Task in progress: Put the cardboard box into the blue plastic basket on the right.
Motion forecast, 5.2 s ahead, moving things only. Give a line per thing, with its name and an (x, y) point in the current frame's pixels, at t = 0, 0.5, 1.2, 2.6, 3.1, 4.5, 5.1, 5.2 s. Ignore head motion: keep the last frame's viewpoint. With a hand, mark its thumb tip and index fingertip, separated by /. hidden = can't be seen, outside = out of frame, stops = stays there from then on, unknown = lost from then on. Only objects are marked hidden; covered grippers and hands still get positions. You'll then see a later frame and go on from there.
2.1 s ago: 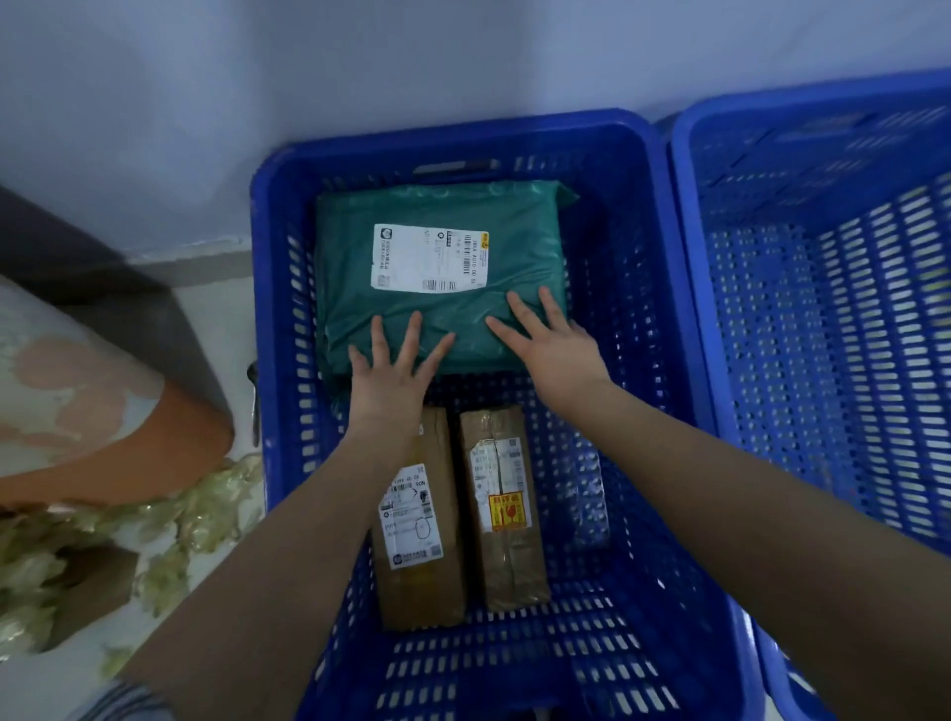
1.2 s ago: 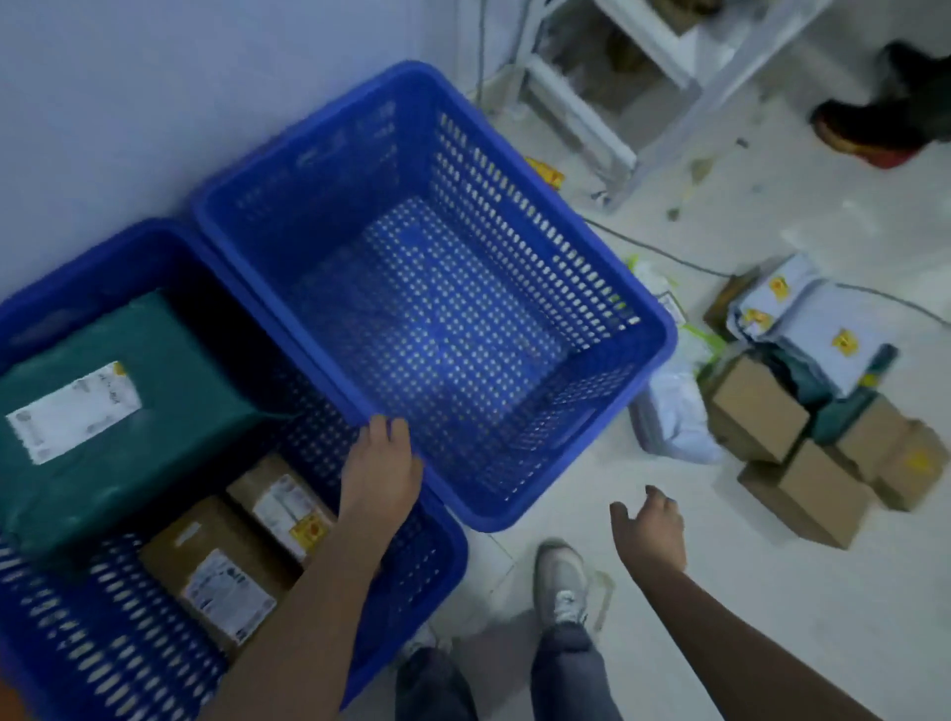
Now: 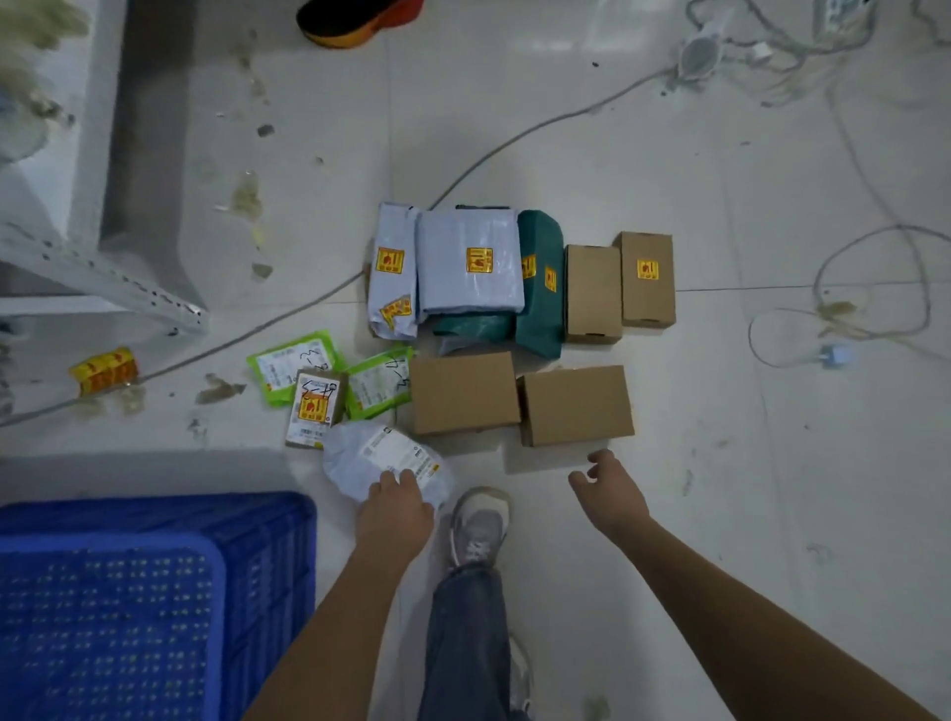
brown cardboard box with white label: (575, 406) (575, 406) (574, 404) (559, 373) (531, 328) outside outside outside
left hand: (421, 495)/(405, 478) (449, 425)/(447, 439) (549, 420)/(535, 413) (536, 343)/(504, 360) (518, 354)/(491, 350) outside outside outside
right hand: (574, 469)/(592, 454) (558, 410)/(573, 414) (617, 401)/(631, 399) (601, 376)/(601, 396) (615, 322)/(613, 333) outside/(64, 709) (203, 696)/(208, 665) (207, 694)/(210, 664)

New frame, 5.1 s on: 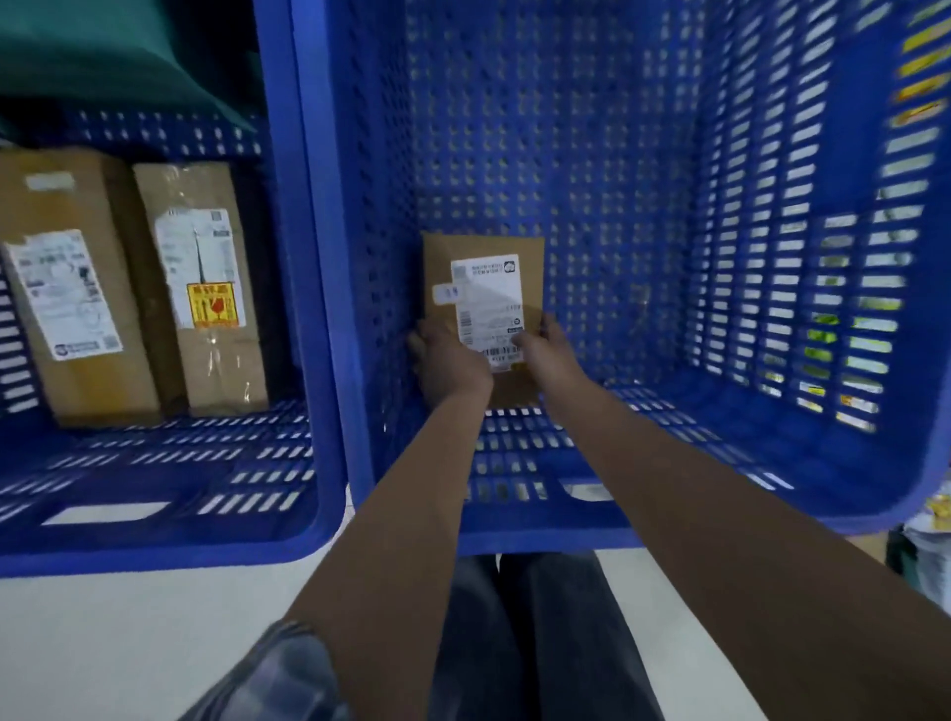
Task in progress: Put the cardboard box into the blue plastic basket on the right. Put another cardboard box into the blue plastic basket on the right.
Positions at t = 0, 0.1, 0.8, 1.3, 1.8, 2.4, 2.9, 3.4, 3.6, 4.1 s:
brown cardboard box with green tape: (838, 572) (838, 572) (838, 572) (838, 572) (838, 572) (838, 572) (839, 592) (911, 690) outside outside
left hand: (455, 350)/(426, 327) (466, 355)/(423, 324) (517, 399)/(495, 431) (873, 499)/(891, 538) (819, 714)/outside (863, 631)/(838, 575) (822, 557)/(802, 529) (930, 625)/(894, 585) outside/(941, 608) outside/(917, 624)
right hand: (515, 336)/(527, 314) (513, 336)/(523, 312) (786, 361)/(747, 367) (949, 627)/outside outside (864, 711)/(839, 692) (833, 642)/(812, 628) outside/(841, 711) outside outside

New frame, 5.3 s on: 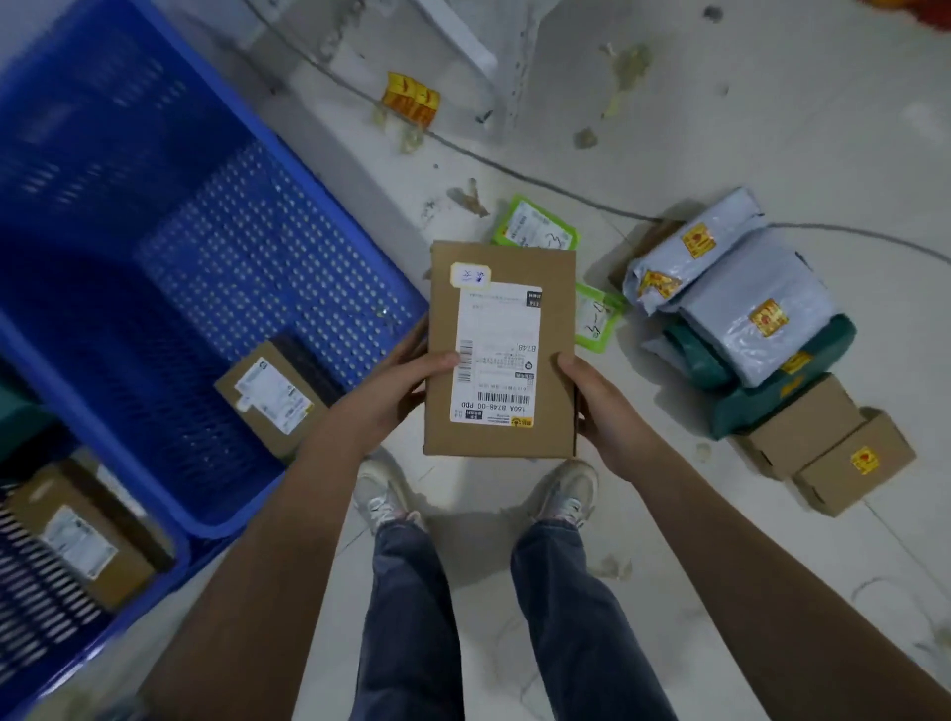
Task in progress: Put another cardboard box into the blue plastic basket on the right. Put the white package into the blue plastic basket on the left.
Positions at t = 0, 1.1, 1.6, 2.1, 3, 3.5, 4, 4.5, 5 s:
brown cardboard box with green tape: (501, 349) (241, 404) (225, 405) (238, 411) stops
crumpled white mailer bag: (526, 371) (526, 371) (526, 371) (526, 371) (526, 371) (531, 383) (544, 404) (534, 446) (395, 479)
left hand: (465, 363)/(446, 318) (222, 426)/(224, 421) (240, 424)/(195, 430) (238, 438)/(237, 438) (538, 477)/(506, 465) (542, 383)/(490, 375) (534, 401)/(521, 400) (478, 431)/(493, 430) (332, 505)/(368, 501)
right hand: (553, 356)/(536, 355) (263, 393)/(275, 376) (259, 402)/(272, 369) (304, 403)/(309, 404) (606, 482)/(600, 493) (581, 396)/(577, 397) (579, 417)/(572, 412) (600, 455)/(605, 439) (442, 491)/(440, 464)

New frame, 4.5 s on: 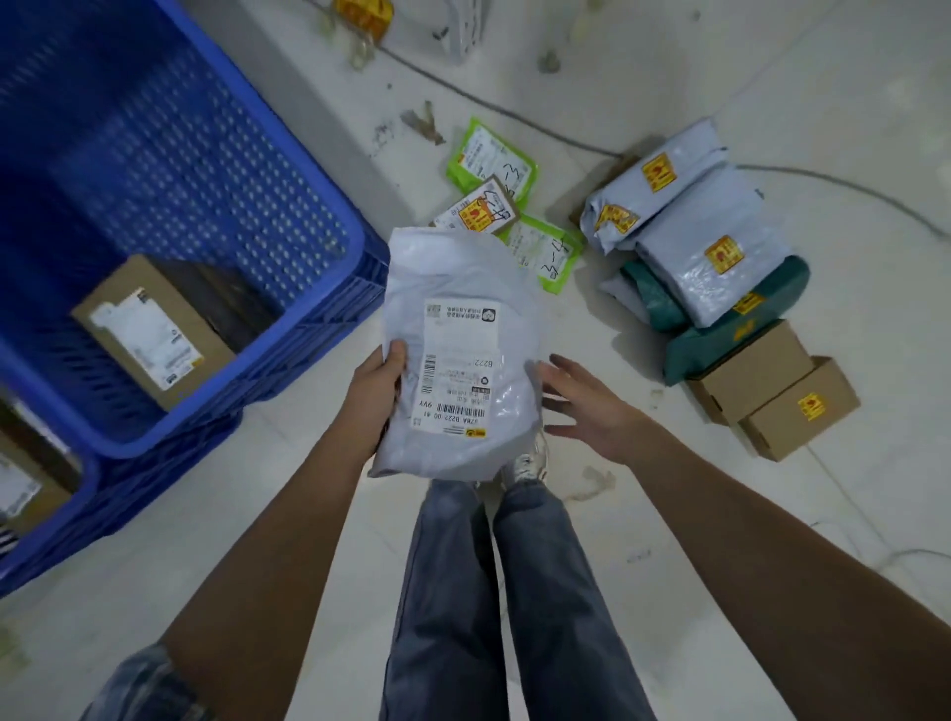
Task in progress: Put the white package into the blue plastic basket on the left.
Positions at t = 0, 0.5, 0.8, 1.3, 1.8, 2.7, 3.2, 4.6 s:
crumpled white mailer bag: (461, 354) (279, 369) outside outside outside outside outside outside
left hand: (403, 338)/(423, 343) (222, 393)/(268, 395) outside/(17, 479) outside outside outside outside (315, 426)/(308, 399)
right hand: (529, 363)/(543, 358) (341, 376)/(356, 367) (88, 425)/(166, 392) outside outside outside/(9, 479) (11, 510)/(51, 479) (463, 517)/(484, 506)

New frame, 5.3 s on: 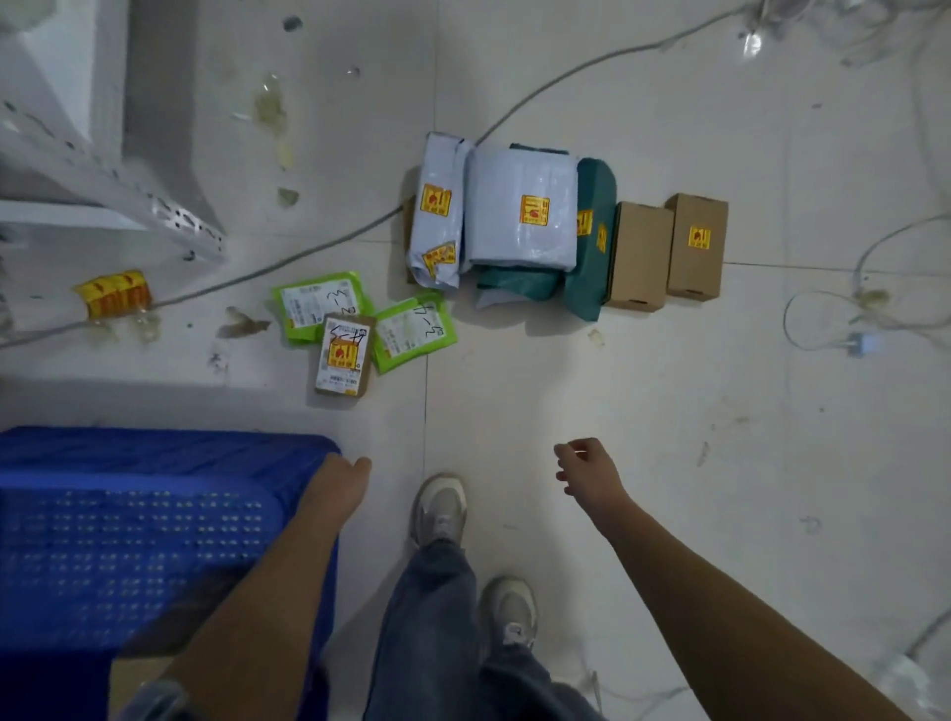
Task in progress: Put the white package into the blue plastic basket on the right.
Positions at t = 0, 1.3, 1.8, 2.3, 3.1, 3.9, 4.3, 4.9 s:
square white package with fragile sticker: (522, 208) (520, 208) (530, 203) (511, 169) (536, 202) (384, 234) (275, 438) (145, 606)
left hand: (361, 461)/(354, 482) (499, 234)/(469, 233) (511, 222)/(489, 237) (530, 192)/(502, 186) (502, 205)/(515, 205) (329, 264)/(323, 260) (189, 511)/(209, 492) (89, 694)/(104, 683)
right hand: (554, 447)/(560, 451) (569, 239)/(567, 249) (546, 220)/(553, 224) (523, 217)/(538, 209) (575, 207)/(560, 227) (500, 201)/(475, 236) (236, 369)/(276, 366) (87, 562)/(100, 526)

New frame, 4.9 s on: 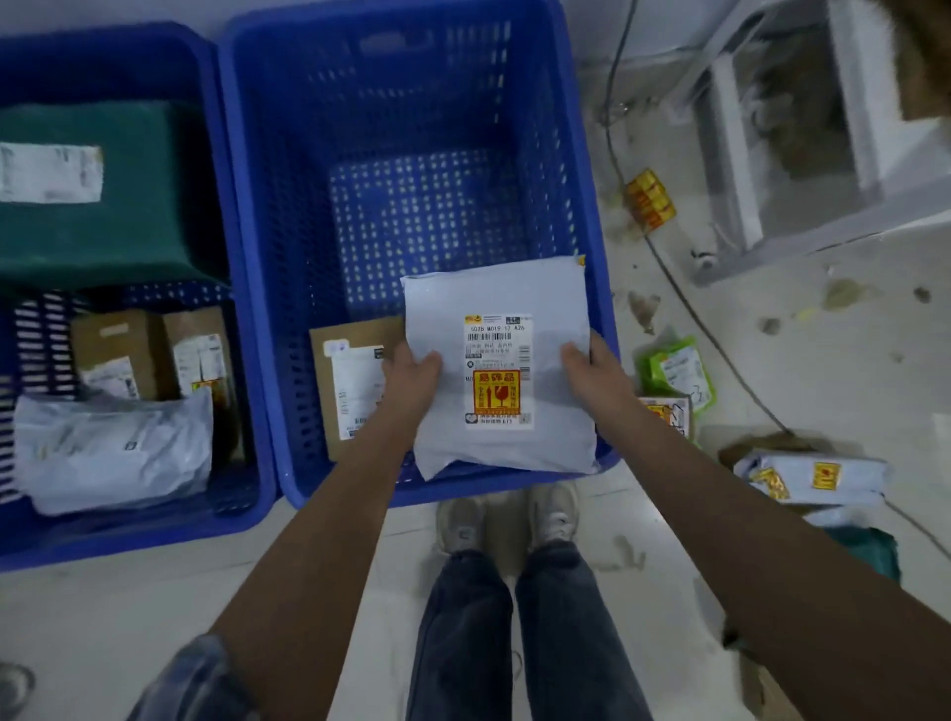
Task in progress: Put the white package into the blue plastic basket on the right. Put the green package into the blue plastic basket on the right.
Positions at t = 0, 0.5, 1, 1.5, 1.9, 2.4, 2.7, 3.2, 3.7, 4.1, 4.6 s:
square white package with fragile sticker: (499, 367) (491, 361) (485, 370) (477, 363) (478, 367) (478, 367) (478, 367) hidden hidden hidden hidden
left hand: (432, 349)/(415, 340) (463, 347)/(429, 363) (473, 380)/(435, 368) (477, 394)/(467, 397) (501, 395)/(493, 410) (633, 425)/(624, 434) (713, 610)/(695, 601) (831, 639)/(804, 622) (827, 631)/(807, 627) (818, 629)/(834, 641) (817, 669)/(807, 654)
right hand: (570, 339)/(575, 323) (532, 354)/(536, 346) (520, 393)/(538, 361) (510, 397)/(519, 364) (543, 373)/(529, 385) (681, 549)/(673, 553) (734, 684)/(732, 695) outside (861, 708)/(834, 696) (845, 648)/(830, 655) (828, 642)/(813, 662)

